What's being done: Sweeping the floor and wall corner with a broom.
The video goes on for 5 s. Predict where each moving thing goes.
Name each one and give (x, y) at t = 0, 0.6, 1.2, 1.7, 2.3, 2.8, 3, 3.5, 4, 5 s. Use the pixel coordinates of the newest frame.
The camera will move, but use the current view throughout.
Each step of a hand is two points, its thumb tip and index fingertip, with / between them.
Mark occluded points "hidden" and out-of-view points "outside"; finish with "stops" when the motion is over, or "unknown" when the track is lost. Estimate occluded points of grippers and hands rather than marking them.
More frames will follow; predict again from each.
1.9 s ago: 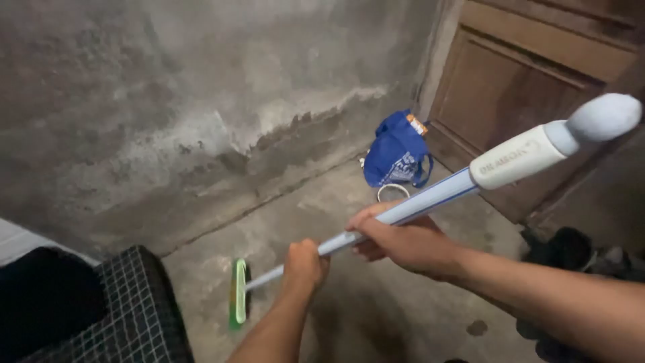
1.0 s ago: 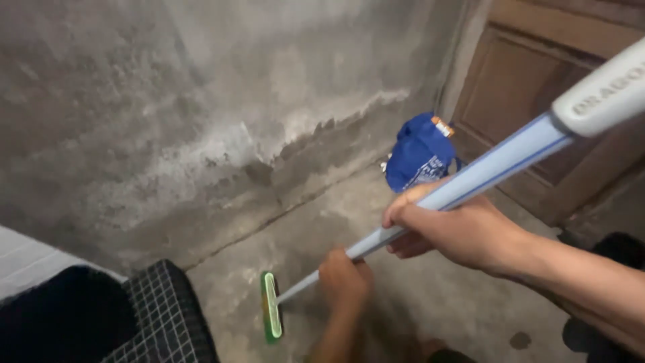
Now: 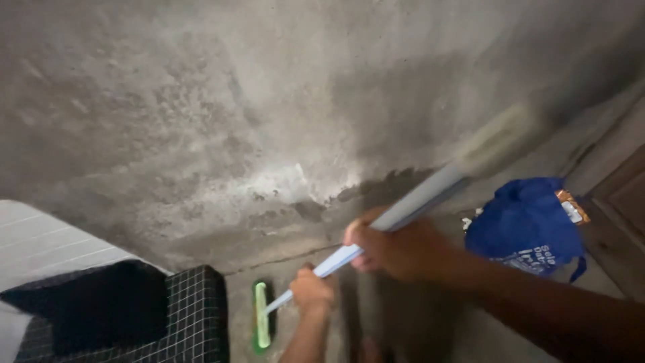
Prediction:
broom with pale blue handle and green head: (335, 262) (326, 226) (347, 220) (376, 218) (399, 201) (405, 207) (413, 197) (421, 192) (402, 213) (423, 186)
left hand: (326, 268)/(319, 274) (321, 249)/(311, 249) (344, 231)/(335, 231) (369, 233)/(361, 231) (392, 219)/(381, 215) (398, 224)/(387, 219) (407, 218)/(395, 212) (417, 214)/(402, 209) (382, 235)/(372, 233) (388, 224)/(382, 222)
right hand: (357, 231)/(353, 246) (344, 183)/(343, 197) (363, 191)/(360, 201) (398, 187)/(389, 196) (422, 169)/(414, 182) (432, 174)/(425, 185) (443, 161)/(438, 174) (448, 155)/(442, 168) (441, 169)/(430, 176) (562, 39)/(574, 60)

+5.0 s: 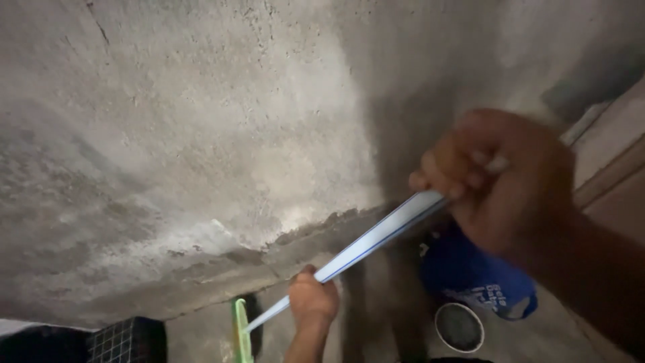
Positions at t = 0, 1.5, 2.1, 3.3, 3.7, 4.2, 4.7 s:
broom with pale blue handle and green head: (343, 261) (360, 256) (322, 277) (318, 279) (306, 294) (303, 334) outside
left hand: (324, 276)/(318, 272) (351, 280)/(346, 273) (325, 287)/(320, 292) (297, 306)/(294, 308) (315, 297)/(313, 296) (300, 320)/(298, 318) (318, 343)/(313, 336)
right hand: (477, 126)/(492, 156) (518, 54)/(534, 114) (378, 106)/(395, 171) unknown

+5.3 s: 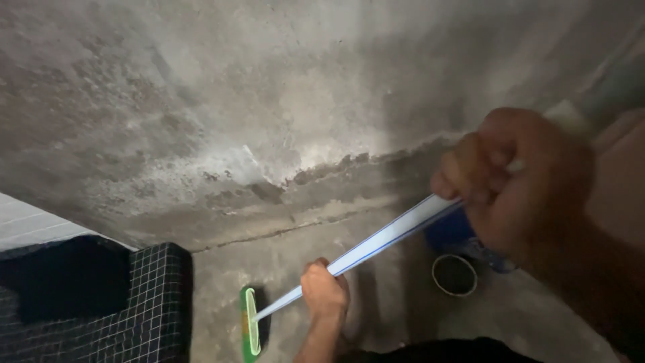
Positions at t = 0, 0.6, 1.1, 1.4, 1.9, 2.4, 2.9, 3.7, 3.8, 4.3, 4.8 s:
broom with pale blue handle and green head: (353, 257) (358, 257) (358, 252) (270, 305) outside outside outside (268, 330) (287, 330) (312, 319) (333, 307)
left hand: (338, 272)/(333, 267) (342, 266)/(340, 263) (339, 264)/(336, 263) (265, 306)/(263, 297) outside outside outside (276, 321)/(271, 313) (289, 318)/(284, 310) (304, 312)/(294, 301) (318, 302)/(309, 302)
right hand: (505, 116)/(520, 164) (517, 132)/(534, 170) unknown

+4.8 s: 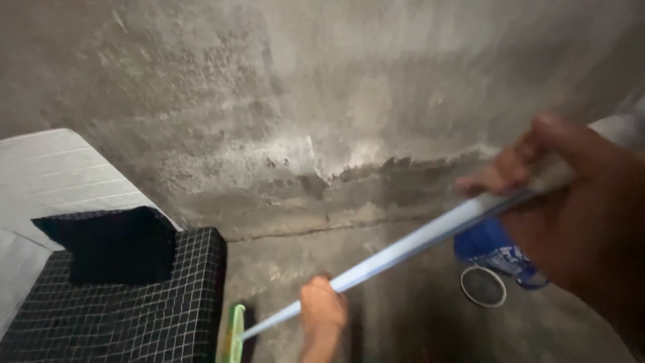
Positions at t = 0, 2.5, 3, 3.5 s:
broom with pale blue handle and green head: (358, 273) (534, 260) (541, 256) (483, 247)
left hand: (335, 292)/(328, 291) (505, 272)/(494, 268) (498, 278)/(481, 269) (442, 270)/(432, 265)

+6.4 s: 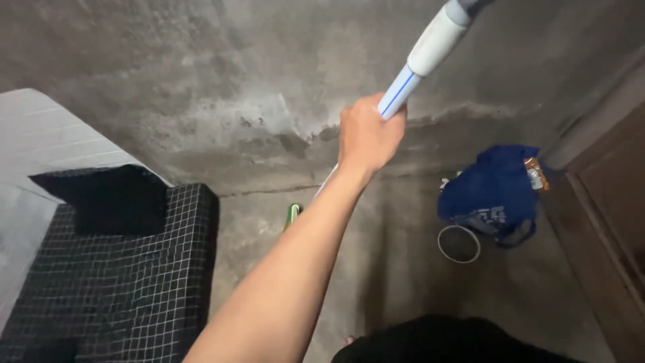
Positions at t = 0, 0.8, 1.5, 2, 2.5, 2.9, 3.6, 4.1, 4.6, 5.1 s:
broom with pale blue handle and green head: (338, 166) (382, 209) (258, 171) (240, 263) outside outside outside outside outside outside
left hand: (398, 104)/(395, 110) (367, 222)/(363, 213) (268, 135)/(269, 135) outside/(31, 355) unknown
right hand: (615, 85)/(568, 51) (426, 184)/(408, 189) (349, 184)/(342, 198) (267, 234)/(269, 243) (252, 308)/(251, 313) (241, 323)/(237, 326) outside outside outside outside

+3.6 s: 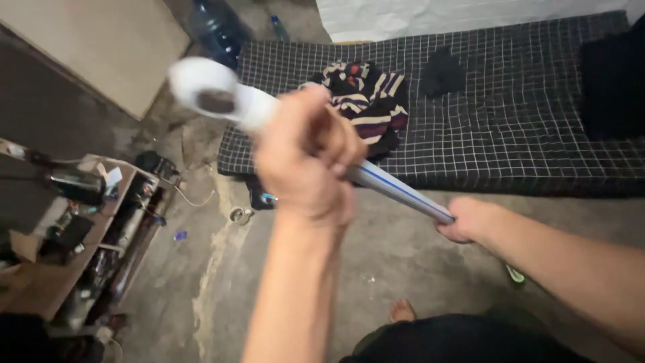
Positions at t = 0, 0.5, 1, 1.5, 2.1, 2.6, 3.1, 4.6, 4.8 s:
broom with pale blue handle and green head: (415, 201) (449, 201) (471, 200) (470, 201) (490, 195) (481, 200) (468, 194) (497, 187) (489, 188)
left hand: (313, 87)/(314, 137) (387, 68)/(396, 110) (448, 67)/(445, 116) (450, 45)/(441, 105) (470, 26)/(463, 102) (480, 38)/(466, 110) (456, 36)/(446, 105) (512, 35)/(494, 100) outside/(507, 69)
right hand: (470, 220)/(465, 217) (465, 222)/(459, 221) (473, 211)/(467, 207) (483, 214)/(478, 210) (489, 207)/(483, 206) (475, 209)/(469, 206) (467, 204)/(462, 203) (490, 202)/(484, 201) (478, 204)/(473, 202)

